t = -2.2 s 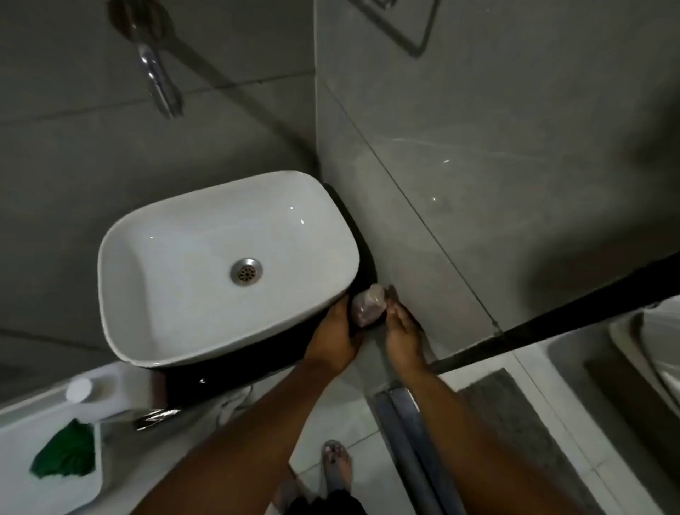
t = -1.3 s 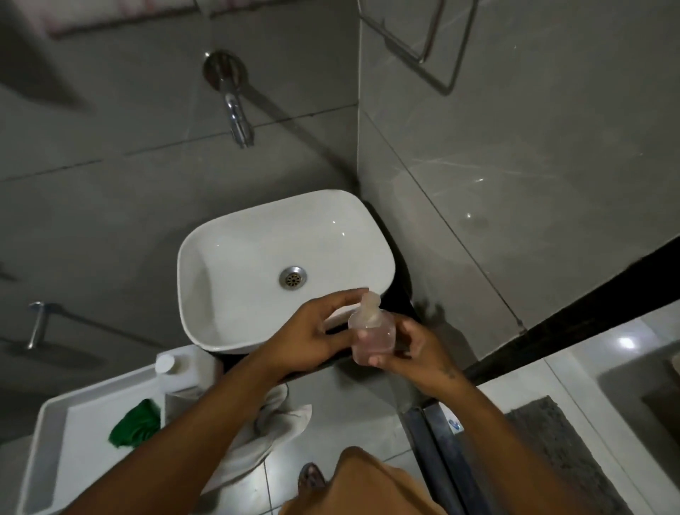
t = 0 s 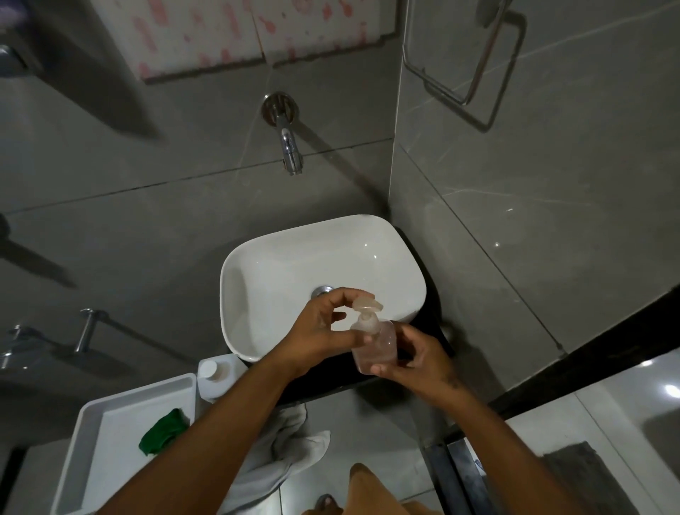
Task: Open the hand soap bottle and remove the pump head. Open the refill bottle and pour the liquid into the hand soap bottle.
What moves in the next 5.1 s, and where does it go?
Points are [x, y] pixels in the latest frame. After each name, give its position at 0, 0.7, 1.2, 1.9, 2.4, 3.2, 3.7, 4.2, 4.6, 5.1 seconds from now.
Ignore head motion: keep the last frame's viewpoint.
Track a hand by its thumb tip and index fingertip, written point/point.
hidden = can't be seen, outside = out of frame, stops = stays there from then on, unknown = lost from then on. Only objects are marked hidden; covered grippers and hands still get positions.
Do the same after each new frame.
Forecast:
clear pink hand soap bottle: [375, 347] [389, 344] [402, 351] [406, 357] [415, 349] [422, 338] stops
pump head with dip tube: [368, 311] [280, 293] [300, 338] [315, 373] stops
left hand: [375, 334]/[374, 308] [279, 296]/[269, 292] unknown
right hand: [369, 364]/[375, 321] [386, 366]/[391, 324] [397, 375]/[402, 332] [406, 384]/[408, 345] [421, 367]/[424, 327] [433, 364]/[446, 349] [282, 392]/[282, 388] [234, 389]/[244, 376] [203, 369]/[211, 355] [203, 367]/[195, 348]

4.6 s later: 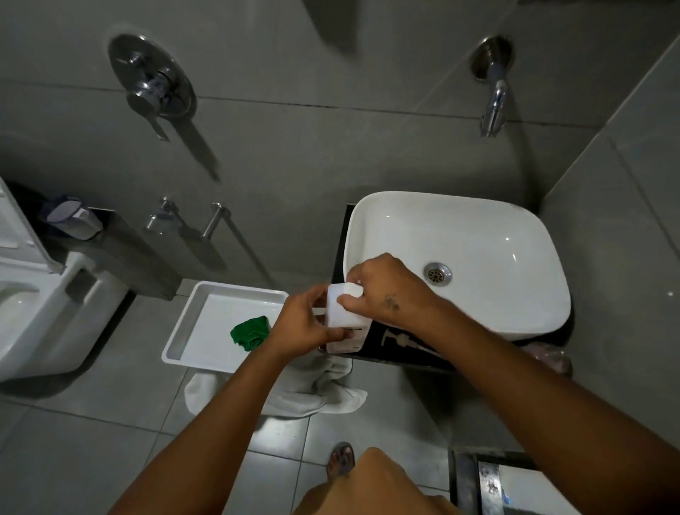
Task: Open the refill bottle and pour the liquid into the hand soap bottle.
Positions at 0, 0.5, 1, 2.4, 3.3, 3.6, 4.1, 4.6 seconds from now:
clear pink hand soap bottle: [548, 357] [548, 357] [548, 357] [548, 357] [533, 355] [527, 336] [517, 330] [519, 329]
white refill bottle: [345, 316] [354, 316] [354, 321] [334, 329] [436, 299] [467, 288] [448, 269] [450, 262]
small white screw cap: [354, 290] [362, 292] [371, 285] [377, 341] stops
left hand: [353, 335]/[344, 293] [357, 336]/[345, 290] [356, 339]/[345, 294] [335, 361]/[327, 313] [437, 330]/[441, 278] [450, 313]/[483, 261] [428, 295]/[472, 245] [435, 291]/[478, 242]
right hand: [343, 299]/[347, 289] [356, 299]/[347, 278] [373, 297]/[361, 280] [491, 366]/[520, 376] [503, 366]/[551, 336] [496, 356]/[538, 310] [487, 353]/[524, 301] [489, 351]/[526, 300]

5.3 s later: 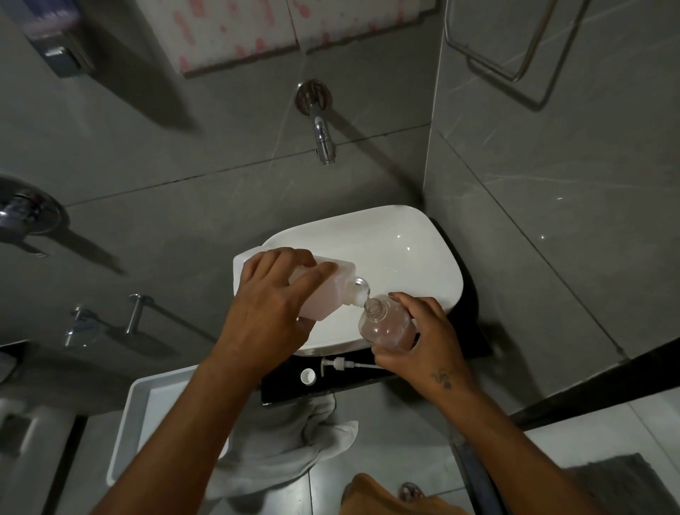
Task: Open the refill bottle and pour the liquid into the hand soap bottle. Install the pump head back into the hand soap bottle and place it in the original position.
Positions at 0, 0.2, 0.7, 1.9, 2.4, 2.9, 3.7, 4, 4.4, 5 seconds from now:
clear pink hand soap bottle: [388, 325] [388, 324] [388, 322] [390, 328] [392, 328] [394, 331] [398, 333] [398, 346] [409, 348] [405, 340]
white refill bottle: [305, 285] [304, 282] [299, 278] [291, 278] [294, 278] [297, 282] [308, 304] [261, 361] [255, 372] [254, 370]
left hand: [311, 315]/[322, 261] [309, 314]/[320, 260] [305, 308]/[318, 258] [300, 309]/[314, 257] [300, 309]/[317, 258] [302, 312]/[319, 261] [321, 332]/[307, 278] [275, 382]/[253, 339] [259, 396]/[251, 358] [253, 395]/[248, 358]
right hand: [373, 353]/[389, 296] [374, 353]/[388, 296] [373, 350]/[388, 296] [375, 357]/[390, 304] [377, 358]/[393, 305] [379, 361]/[394, 307] [382, 361]/[398, 310] [387, 376]/[399, 326] [398, 375]/[408, 333] [393, 363]/[405, 324]

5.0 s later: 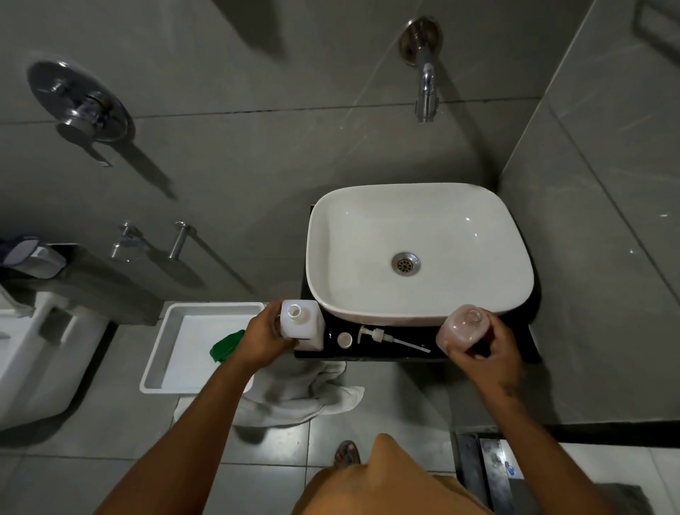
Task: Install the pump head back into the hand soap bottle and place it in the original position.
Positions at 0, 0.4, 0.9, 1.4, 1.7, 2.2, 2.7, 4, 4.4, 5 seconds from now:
clear pink hand soap bottle: [463, 330] [464, 330] [471, 336] [482, 333] [469, 330] [463, 330] [455, 323] [459, 309] [458, 311] [455, 316]
pump head with dip tube: [386, 338] [386, 338] [386, 337] [387, 348] [423, 262] [472, 281] [464, 292] [469, 274] [474, 281] [460, 287]
left hand: [292, 346]/[293, 310] [316, 355]/[291, 319] [382, 331]/[376, 345] [398, 351]/[394, 364] [432, 269]/[422, 259] [477, 296]/[473, 283] [460, 310]/[465, 291] [476, 300]/[466, 280] [481, 305]/[479, 280] [464, 303]/[464, 288]
right hand: [443, 349]/[468, 314] [444, 350]/[470, 314] [451, 357]/[478, 319] [461, 354]/[490, 315] [449, 352]/[474, 312] [440, 349]/[470, 308] [430, 339]/[460, 296] [434, 326]/[466, 285] [433, 331]/[465, 289] [429, 330]/[458, 291]

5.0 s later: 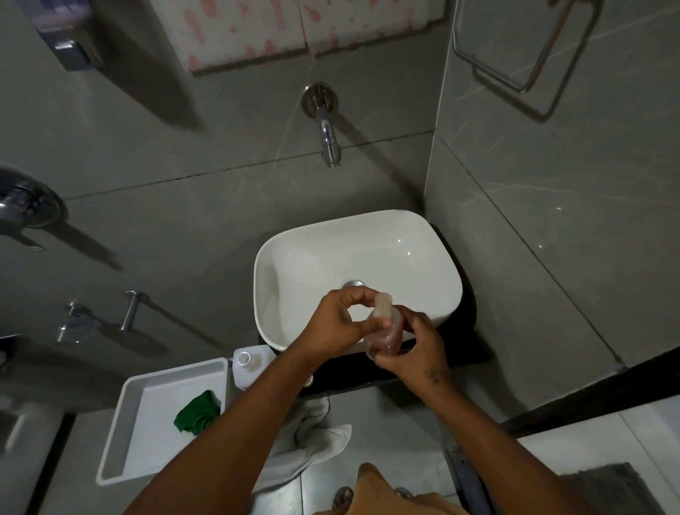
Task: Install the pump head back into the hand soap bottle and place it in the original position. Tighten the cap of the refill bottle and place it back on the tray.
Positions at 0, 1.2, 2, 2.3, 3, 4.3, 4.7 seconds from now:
clear pink hand soap bottle: [385, 333] [403, 329] [460, 345] [465, 336] stops
pump head with dip tube: [382, 306] [413, 302] [472, 331] [476, 322] stops
white refill bottle: [253, 366] [253, 366] [253, 366] [253, 366] [253, 366] [262, 371] [288, 340]
small white screw cap: [309, 381] [309, 381] [309, 381] [309, 381] [309, 381] [301, 348] [305, 311]
left hand: [389, 319]/[386, 305] [364, 314]/[364, 306] [452, 357]/[456, 337] [458, 349]/[457, 330] [427, 379]/[413, 359] [276, 393]/[242, 366] [295, 368]/[275, 325]
right hand: [367, 351]/[383, 310] [385, 347]/[408, 308] [475, 349]/[476, 337] [479, 339]/[482, 327] [460, 362]/[463, 355] [306, 366]/[300, 343] [310, 323]/[288, 314]

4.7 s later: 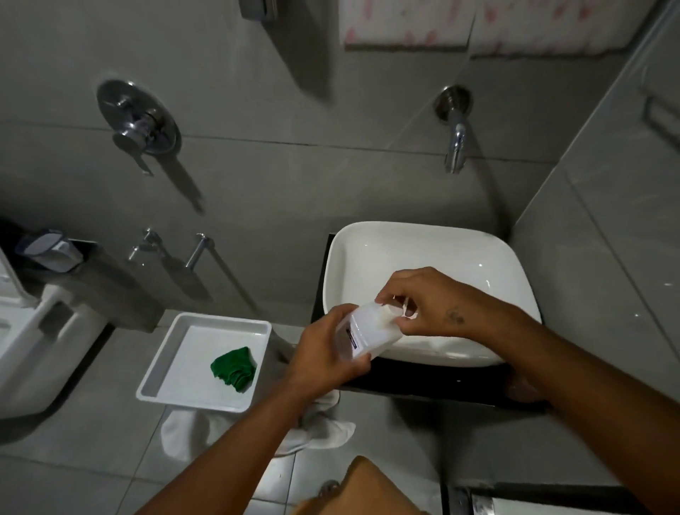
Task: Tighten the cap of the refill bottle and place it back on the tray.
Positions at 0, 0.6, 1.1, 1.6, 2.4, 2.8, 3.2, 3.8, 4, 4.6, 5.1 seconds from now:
white refill bottle: [368, 331] [373, 301] [379, 287] [376, 294] [390, 294] [388, 294] [392, 289] [376, 297] [332, 312] [153, 366] [161, 368]
small white screw cap: [397, 309] [390, 266] [396, 254] [390, 262] [404, 259] [402, 254] [407, 250] [382, 255] [335, 284] [143, 352] [152, 358]
left hand: [369, 360]/[360, 312] [377, 326]/[356, 283] [386, 312]/[368, 268] [384, 315]/[365, 273] [395, 315]/[375, 267] [394, 309]/[374, 262] [399, 306]/[375, 260] [398, 312]/[359, 275] [331, 326]/[309, 301] [146, 381]/[135, 370] [153, 381]/[145, 370]
right hand: [397, 323]/[377, 306] [372, 275]/[396, 276] [380, 265]/[386, 245] [383, 272]/[389, 254] [394, 272]/[398, 261] [399, 248]/[437, 236] [405, 259]/[407, 237] [403, 264]/[386, 292] [355, 281]/[341, 292] [165, 353]/[163, 350] [171, 355]/[171, 352]

